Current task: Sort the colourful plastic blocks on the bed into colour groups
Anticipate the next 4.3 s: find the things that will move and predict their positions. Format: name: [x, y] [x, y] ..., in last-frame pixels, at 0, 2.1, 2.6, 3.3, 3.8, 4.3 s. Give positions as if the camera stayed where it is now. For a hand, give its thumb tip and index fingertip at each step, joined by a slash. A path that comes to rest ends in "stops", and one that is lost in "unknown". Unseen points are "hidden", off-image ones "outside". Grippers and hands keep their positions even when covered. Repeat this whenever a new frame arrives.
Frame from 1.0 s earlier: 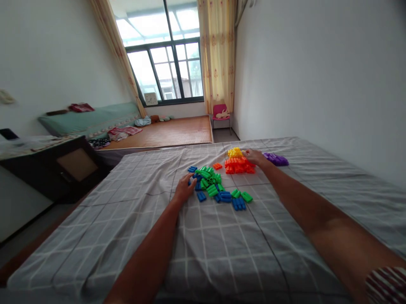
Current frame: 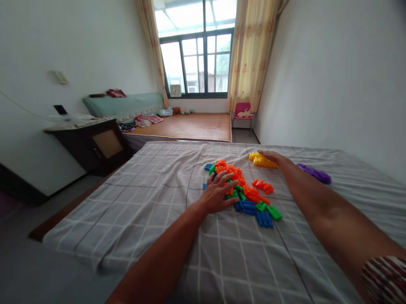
bunch of green blocks: [233, 191] [210, 178] [210, 178] hidden hidden hidden
bunch of yellow blocks: [262, 160] [229, 167] [229, 167] hidden hidden hidden
bunch of purple blocks: [315, 174] hidden [254, 173] [249, 174] hidden hidden
left hand: [236, 201]/[238, 182] [156, 175]/[150, 167] [232, 288]/[248, 263] [224, 174]/[223, 167] [198, 162]/[202, 164] [199, 165]/[202, 167]

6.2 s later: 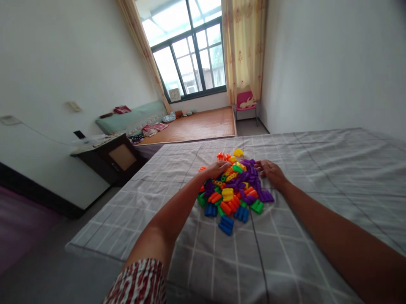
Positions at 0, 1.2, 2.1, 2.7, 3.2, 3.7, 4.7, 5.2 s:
pile of mixed-colour blocks: [233, 189] [238, 192] [244, 194] [242, 197] [246, 197] [257, 199] [246, 193] [246, 193]
right hand: [261, 161]/[256, 164] [260, 160]/[252, 159] [264, 156]/[256, 164] [265, 159]/[258, 163] [253, 164]/[250, 165] [256, 153]/[246, 160] [282, 149]/[272, 154] [384, 166]/[367, 171]

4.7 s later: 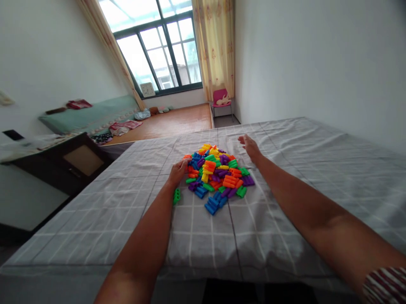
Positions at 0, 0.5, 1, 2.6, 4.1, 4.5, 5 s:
purple block: hidden hidden hidden [256, 148] [255, 145] [252, 144] [250, 143]
right hand: [245, 134]/[239, 140] [313, 141]/[304, 146] [254, 143]/[254, 141] [264, 138]/[262, 135] [256, 146]/[256, 142] [256, 148]/[252, 146] [249, 146]/[245, 144]

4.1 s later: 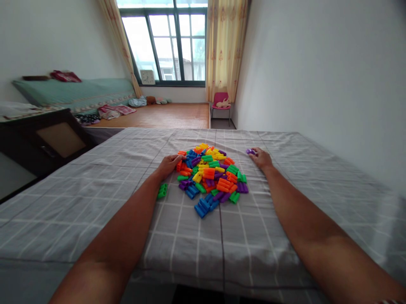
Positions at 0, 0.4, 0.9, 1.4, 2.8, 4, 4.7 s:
orange block: [229, 161] [229, 161] [229, 161] [234, 158] [237, 166] stops
right hand: [251, 153]/[251, 149] [251, 155]/[247, 153] [245, 152]/[241, 149] [232, 156]/[232, 156] [256, 156]/[254, 154] [260, 157]/[253, 150] [257, 155]/[249, 150]

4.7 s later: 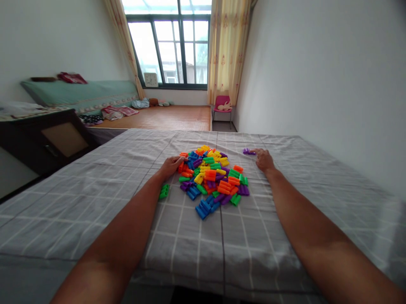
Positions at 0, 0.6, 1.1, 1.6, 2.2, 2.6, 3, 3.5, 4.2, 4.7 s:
orange block: [238, 169] [238, 169] [244, 161] [248, 168] [252, 166] stops
purple block: hidden hidden hidden hidden hidden [225, 168] [248, 152] [252, 158] [248, 156] [247, 156]
right hand: [258, 158]/[250, 153] [246, 157]/[242, 155] [242, 159]/[245, 162] [252, 171]/[246, 166] [238, 159]/[242, 163] [228, 172]/[226, 169] [249, 152]/[246, 151] [255, 154]/[255, 152] [251, 157]/[250, 154] [251, 168]/[249, 162]

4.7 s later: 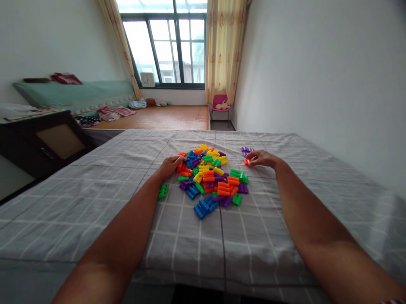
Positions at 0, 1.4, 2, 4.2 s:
right hand: [249, 166]/[247, 161] [254, 152]/[257, 153] [252, 154]/[253, 152] unknown

